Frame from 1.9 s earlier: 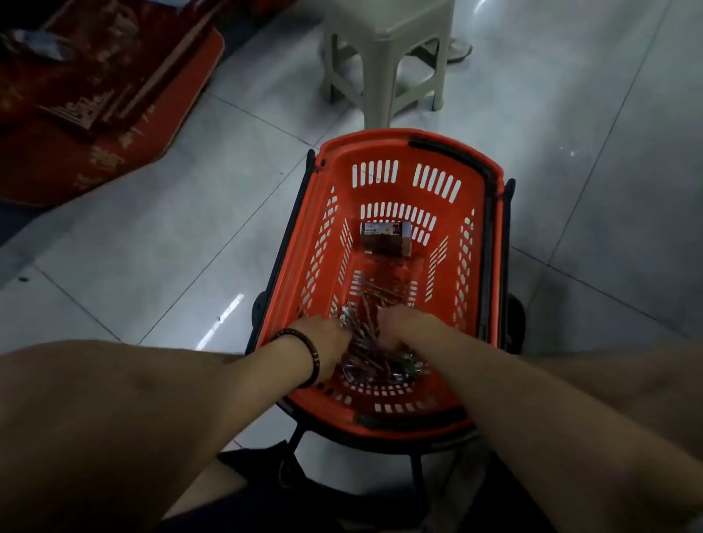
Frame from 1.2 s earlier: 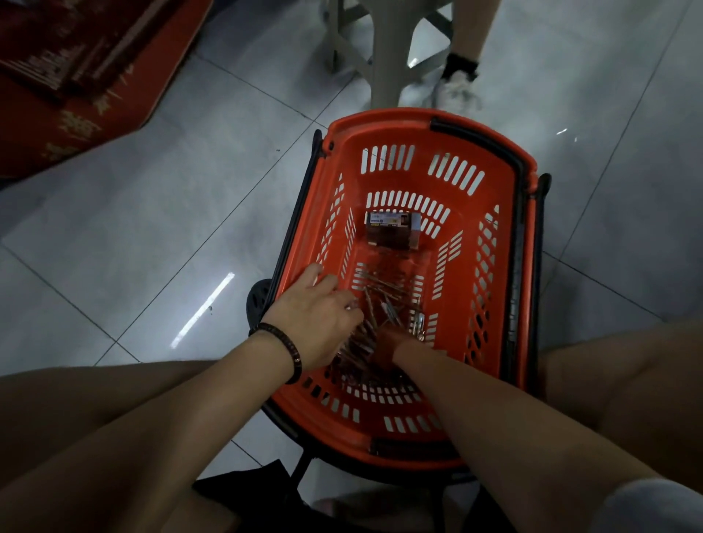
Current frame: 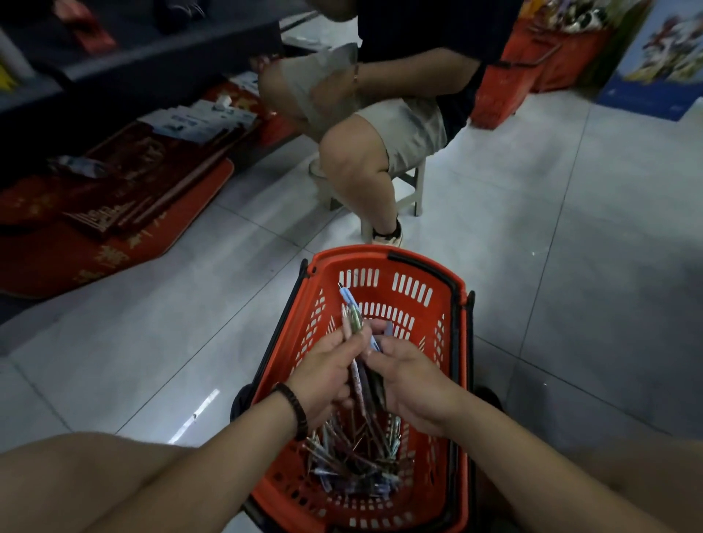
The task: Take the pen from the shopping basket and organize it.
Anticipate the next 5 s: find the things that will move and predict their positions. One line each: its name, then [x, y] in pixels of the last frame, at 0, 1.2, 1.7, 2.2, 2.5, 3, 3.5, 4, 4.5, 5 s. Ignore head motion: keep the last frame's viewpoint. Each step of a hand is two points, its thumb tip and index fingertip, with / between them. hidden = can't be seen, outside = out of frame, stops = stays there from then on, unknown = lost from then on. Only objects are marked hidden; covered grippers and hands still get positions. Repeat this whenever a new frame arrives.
bunch of pink and green pens: [358, 357] [322, 338] [310, 338] [314, 362] [338, 335] [369, 354] [395, 370] stops
lavender-blue pen: [360, 319] [353, 346] [343, 348] [337, 358] [337, 358] [337, 358] [337, 358] [337, 358] [337, 358] hidden
bunch of brown and grey pens: hidden hidden hidden hidden hidden hidden hidden hidden [375, 412] [371, 356]
left hand: [371, 327]/[389, 332] [340, 317]/[351, 322] [320, 335]/[331, 331] [323, 360]/[327, 365] [349, 359]/[336, 321] [401, 361]/[393, 355] [363, 385]/[377, 366] [360, 395]/[367, 387] [350, 386]/[362, 377] [360, 366]/[367, 377]
right hand: [358, 344]/[335, 346] [360, 363]/[360, 374] [344, 359]/[337, 354] [342, 355]/[344, 362] [394, 297]/[396, 300] [423, 299]/[428, 307] [418, 297]/[421, 303] [415, 302]/[425, 309] [412, 306]/[424, 312] [416, 306]/[408, 313]

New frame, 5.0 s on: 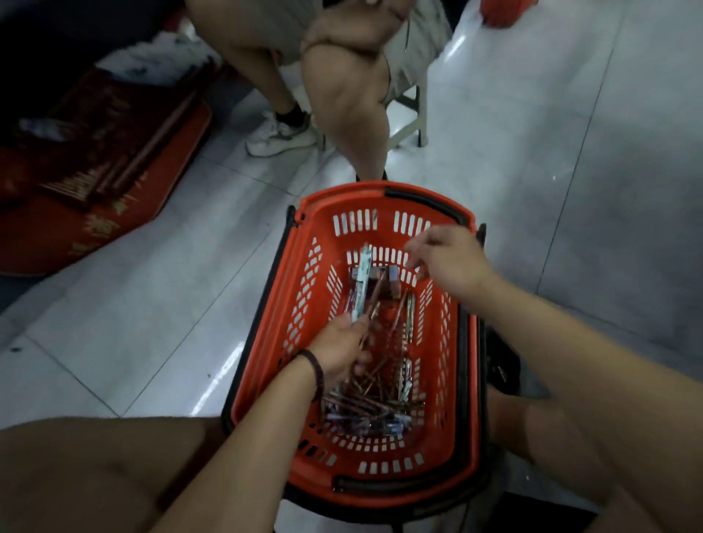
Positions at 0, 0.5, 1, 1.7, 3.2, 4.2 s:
bunch of brown and grey pens: [372, 304] [376, 336] [375, 344] [333, 318] [383, 299] hidden
light blue pen: [361, 282] [342, 295] [338, 295] [369, 249] [341, 299] hidden
left hand: [362, 316]/[370, 328] [374, 339]/[389, 353] [370, 332]/[383, 347] [334, 331]/[344, 337] [381, 315]/[392, 312] [411, 313]/[387, 296]
right hand: [419, 245]/[410, 254] [358, 295]/[359, 309] [353, 315]/[355, 322] [375, 241]/[375, 252] [384, 259]/[386, 263] [428, 218]/[430, 225]

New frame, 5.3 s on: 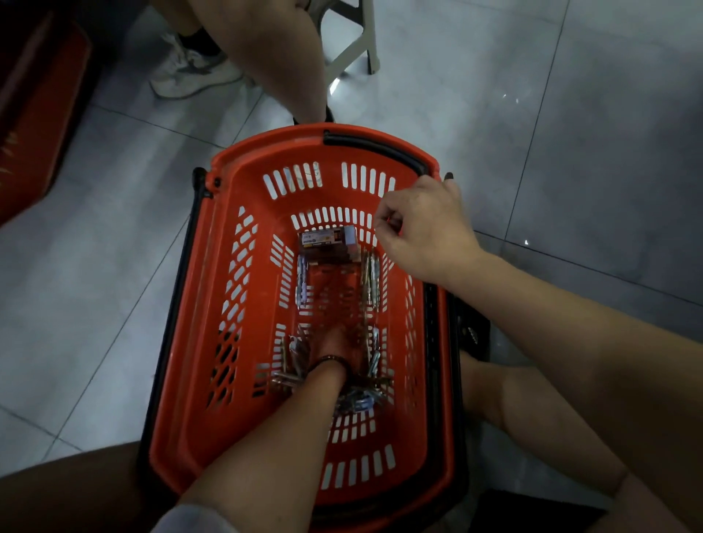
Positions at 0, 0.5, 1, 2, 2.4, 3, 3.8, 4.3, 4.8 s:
bunch of green and copper pens: hidden hidden [368, 323] [287, 335] [244, 339] [266, 317] [315, 346] [358, 285] [377, 270]
pale blue pen: hidden hidden hidden [296, 326] [292, 309] [295, 268] [273, 302] hidden hidden
left hand: [358, 334]/[347, 329] [374, 342]/[369, 327] [373, 337]/[368, 334] [294, 309]/[302, 304] [256, 340]/[269, 338] [268, 330]/[279, 313] [312, 322]/[330, 316] [363, 293]/[364, 289] [376, 262]/[376, 252]
right hand: [377, 215]/[377, 220] [376, 218]/[383, 221] [380, 220]/[385, 225] [295, 347]/[297, 327] [299, 314]/[301, 313] [292, 288]/[295, 286] [301, 298]/[301, 293] [395, 192]/[402, 171] [387, 210]/[396, 188]

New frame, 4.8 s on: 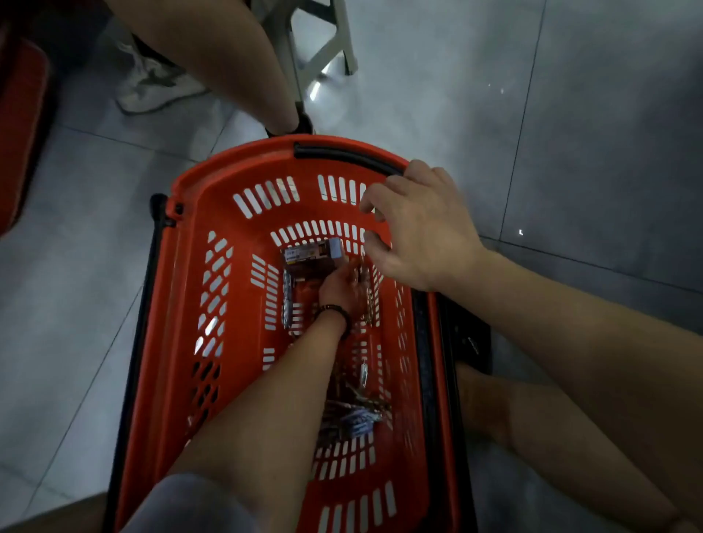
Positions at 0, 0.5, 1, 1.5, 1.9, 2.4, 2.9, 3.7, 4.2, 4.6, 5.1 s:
bunch of blue pens: hidden hidden hidden [342, 370] [283, 359] [246, 353] [264, 336] [252, 351] [258, 349] stops
bunch of gold and olive pens: hidden hidden hidden hidden [288, 349] [269, 328] [249, 364] [273, 405] [249, 370] [260, 358] [254, 352]
left hand: [362, 280]/[362, 269] [331, 426]/[344, 399] [335, 428]/[346, 403] [342, 394]/[348, 369] [275, 353]/[291, 352] [207, 355]/[230, 340] [231, 352]/[244, 329] [199, 345]/[235, 349] [214, 341]/[250, 331] [224, 351]/[236, 319] [242, 358]/[231, 310]
right hand: [364, 232]/[373, 206] [341, 278]/[352, 280] [344, 278]/[356, 282] [348, 277]/[362, 284] [311, 310]/[315, 309] [288, 356]/[283, 379] [246, 404]/[256, 419] [248, 391]/[239, 407] [251, 382]/[264, 416] [252, 383]/[256, 388] [250, 379]/[262, 387]

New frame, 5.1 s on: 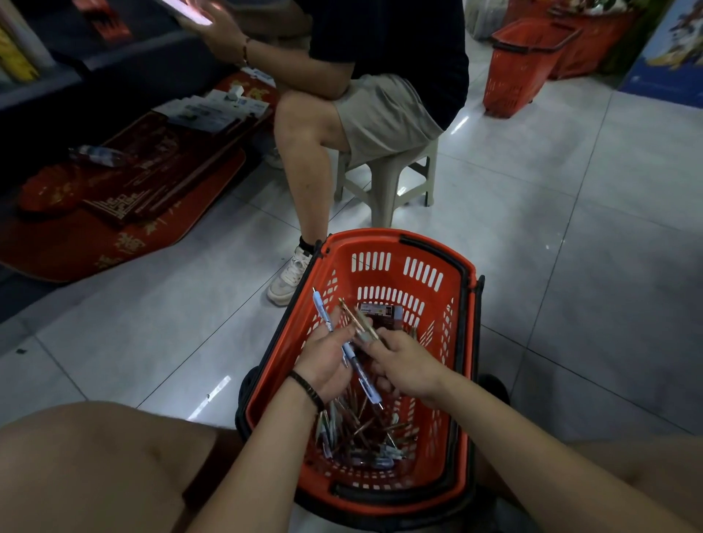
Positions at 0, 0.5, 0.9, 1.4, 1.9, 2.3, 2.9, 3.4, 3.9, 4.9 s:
bunch of blue pens: [347, 347] [341, 374] [340, 369] [335, 384] [345, 352] [365, 349] [349, 337] stops
bunch of gold and olive pens: [364, 326] [404, 349] [414, 343] [406, 343] [409, 350] stops
left hand: [358, 326]/[354, 303] [348, 352]/[354, 355] [351, 340]/[366, 342] [346, 360]/[352, 366] [354, 362]/[363, 367] [356, 383]/[367, 379] [361, 385]/[349, 406] [366, 371]/[357, 364] [380, 350]/[371, 334] [416, 333]/[405, 328]
right hand: [362, 336]/[361, 350] [395, 347]/[387, 357] [401, 341]/[409, 344] [391, 347]/[408, 338] [357, 353]/[347, 356] [348, 351]/[343, 354] [346, 333]/[351, 332] [382, 309]/[386, 312] [436, 276]/[448, 279] [438, 275]/[446, 280]

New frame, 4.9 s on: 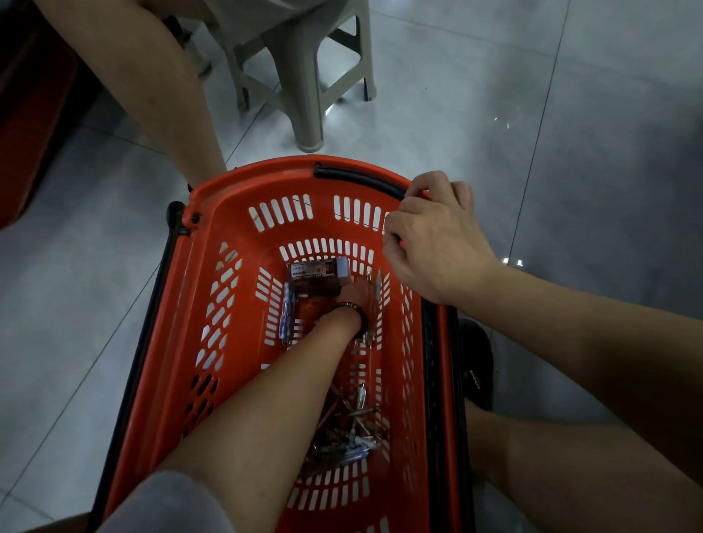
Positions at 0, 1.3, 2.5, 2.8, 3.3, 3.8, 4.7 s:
bunch of olive green pens: hidden hidden [252, 475] [244, 498] [268, 512] [265, 495] [264, 426]
bunch of pale mint pens: hidden hidden [296, 460] [296, 453] [301, 471] [296, 402] [305, 337]
left hand: [372, 294]/[359, 286] [347, 438]/[350, 410] [286, 444]/[305, 411] [283, 474]/[309, 436] [315, 499]/[344, 460] [309, 485]/[324, 448] [273, 397]/[288, 386]
right hand: [388, 233]/[402, 235] [368, 272]/[387, 288] [283, 429]/[295, 434] [270, 418]/[273, 432] [277, 438]/[281, 451] [285, 362]/[292, 363] [287, 338]/[305, 344]

